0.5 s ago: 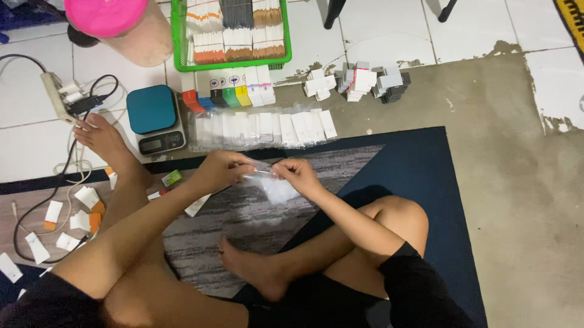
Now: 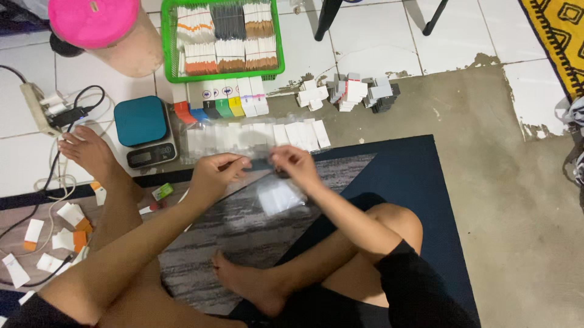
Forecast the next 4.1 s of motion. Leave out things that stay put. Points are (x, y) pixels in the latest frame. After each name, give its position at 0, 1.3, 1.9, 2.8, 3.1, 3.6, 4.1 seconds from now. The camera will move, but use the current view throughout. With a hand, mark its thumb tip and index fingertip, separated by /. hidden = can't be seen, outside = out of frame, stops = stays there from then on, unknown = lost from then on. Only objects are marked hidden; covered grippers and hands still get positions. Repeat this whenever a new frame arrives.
small clear plastic bag: (260, 164) (264, 168) (273, 181) (267, 177) (266, 178) (276, 174) (288, 143)
small stack of white cards: hidden (310, 139) (290, 165) (268, 177) (266, 179) (275, 174) (289, 148)
left hand: (248, 160)/(247, 160) (260, 176)/(257, 170) (272, 177)/(273, 172) (263, 165)/(263, 161) (265, 164)/(264, 160) (272, 178)/(266, 171) (265, 170)/(253, 160)
right hand: (274, 153)/(274, 150) (302, 141)/(308, 135) (283, 167)/(288, 162) (276, 174)/(274, 173) (278, 166)/(279, 159) (284, 157)/(284, 154) (288, 148)/(292, 151)

